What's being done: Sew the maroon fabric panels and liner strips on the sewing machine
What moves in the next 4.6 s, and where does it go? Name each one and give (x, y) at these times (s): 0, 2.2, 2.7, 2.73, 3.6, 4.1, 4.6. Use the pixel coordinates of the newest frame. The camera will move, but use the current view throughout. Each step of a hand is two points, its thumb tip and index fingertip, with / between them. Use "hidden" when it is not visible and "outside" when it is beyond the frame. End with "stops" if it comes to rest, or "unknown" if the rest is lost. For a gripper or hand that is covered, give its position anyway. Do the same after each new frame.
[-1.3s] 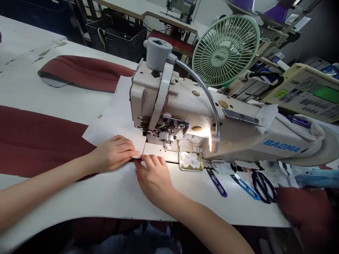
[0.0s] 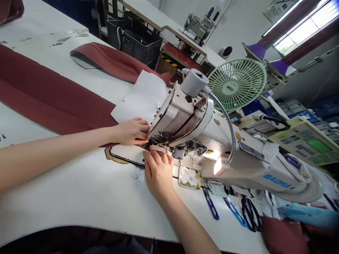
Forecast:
large maroon fabric panel assembly: (122, 111) hidden (71, 98) (68, 98) (40, 152) stops
maroon strip with white backing: hidden hidden hidden hidden outside (45, 189) (42, 97)
right hand: (147, 161)/(144, 152) (120, 213)/(108, 204) (142, 232)/(140, 216) (142, 233)/(141, 216) outside outside (90, 154)/(83, 170)

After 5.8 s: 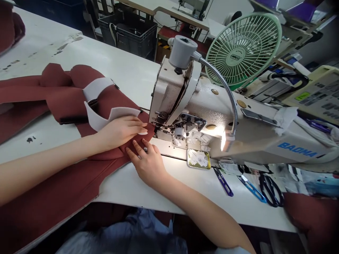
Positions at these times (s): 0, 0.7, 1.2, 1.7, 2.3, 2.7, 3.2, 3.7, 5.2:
large maroon fabric panel assembly: (101, 159) (109, 155) (111, 157) (116, 158) (117, 154) (120, 153) (127, 154) (128, 151) (136, 103)
maroon strip with white backing: (89, 106) (91, 106) (92, 108) (96, 107) (97, 101) (95, 97) (100, 98) (100, 99) (102, 111)
left hand: (139, 131)/(145, 133) (143, 137)/(150, 136) (146, 136)/(150, 135) (151, 135)/(155, 134) (147, 133)/(152, 136) (148, 132)/(152, 135) (152, 133)/(150, 136) (150, 128)/(151, 133) (148, 136)/(148, 138)
right hand: (134, 158)/(127, 148) (137, 160)/(129, 154) (138, 159)/(130, 153) (143, 158)/(136, 152) (140, 163)/(135, 150) (143, 159)/(137, 149) (146, 153)/(140, 144) (147, 153)/(144, 144) (157, 156)/(153, 145)

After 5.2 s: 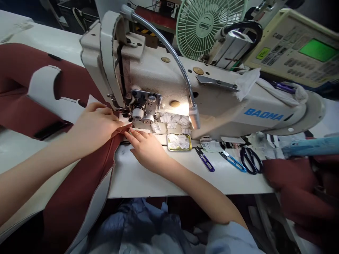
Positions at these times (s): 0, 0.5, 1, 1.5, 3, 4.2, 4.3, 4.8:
large maroon fabric panel assembly: (74, 83) (67, 92) (53, 86) (43, 84) (49, 83) (58, 87) stops
maroon strip with white backing: (50, 102) (39, 126) (29, 126) (28, 123) (28, 121) (28, 121) (26, 117) (25, 122)
small white label: hidden (182, 143) (170, 144) (126, 133) (125, 130) (129, 124) stops
left hand: (121, 126)/(122, 127) (112, 122)/(122, 123) (116, 123)/(120, 129) (123, 133)/(119, 135) (122, 128)/(119, 134) (122, 120)/(122, 124) (122, 119)/(124, 122) (122, 125)/(122, 129)
right hand: (134, 145)/(129, 134) (185, 145)/(182, 145) (172, 144)/(170, 145) (121, 128)/(126, 132) (126, 128)/(132, 131) (135, 123)/(133, 126) stops

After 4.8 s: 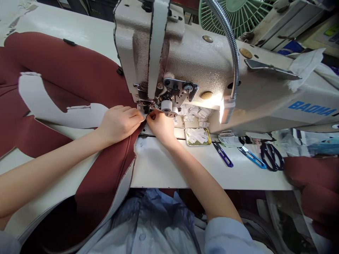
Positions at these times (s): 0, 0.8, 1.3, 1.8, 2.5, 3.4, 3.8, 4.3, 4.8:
large maroon fabric panel assembly: (79, 78) (82, 76) (80, 78) (83, 78) (78, 76) (73, 71) stops
maroon strip with white backing: (50, 114) (55, 119) (54, 120) (58, 123) (55, 123) (63, 130) (68, 132) (73, 133) (80, 131)
left hand: (140, 119)/(139, 122) (139, 118)/(142, 120) (139, 116)/(142, 117) (140, 122)/(145, 120) (141, 119)/(146, 119) (141, 118)/(144, 120) (141, 120)/(141, 125) (131, 123)/(136, 128) (142, 123)/(144, 123)
right hand: (151, 116)/(149, 119) (149, 126)/(147, 122) (146, 131)/(143, 121) (145, 131)/(144, 126) (144, 133)/(140, 123) (144, 134)/(141, 127) (145, 142)/(144, 145) (150, 142)/(145, 142) (153, 144)/(152, 141)

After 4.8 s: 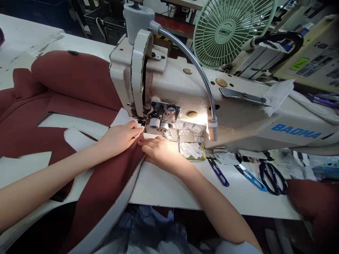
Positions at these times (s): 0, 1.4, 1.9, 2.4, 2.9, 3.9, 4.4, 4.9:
maroon strip with white backing: (77, 140) (87, 112) (96, 118) (99, 113) (101, 114) (104, 120) (105, 121) (106, 117)
left hand: (136, 135)/(139, 134) (136, 127)/(137, 130) (129, 134)/(136, 130) unknown
right hand: (145, 156)/(144, 153) (138, 138)/(137, 134) (134, 141)/(134, 135) (133, 140)/(133, 132) (125, 140)/(126, 136) (131, 145)/(131, 142) (130, 148)/(130, 146) (132, 144)/(131, 140)

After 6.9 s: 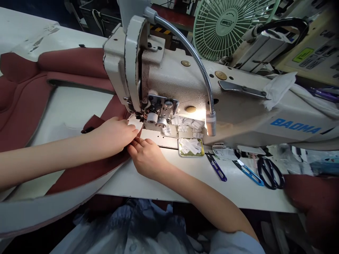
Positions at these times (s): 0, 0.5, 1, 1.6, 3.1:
large maroon fabric panel assembly: (56, 71) (50, 71) (47, 71) (50, 66) (47, 63)
maroon strip with white backing: (101, 121) hidden hidden (92, 126) (101, 113)
right hand: (133, 153)/(130, 148) (99, 153)/(101, 145) (123, 183)/(119, 166) (127, 165)/(117, 154) (133, 161)/(127, 154)

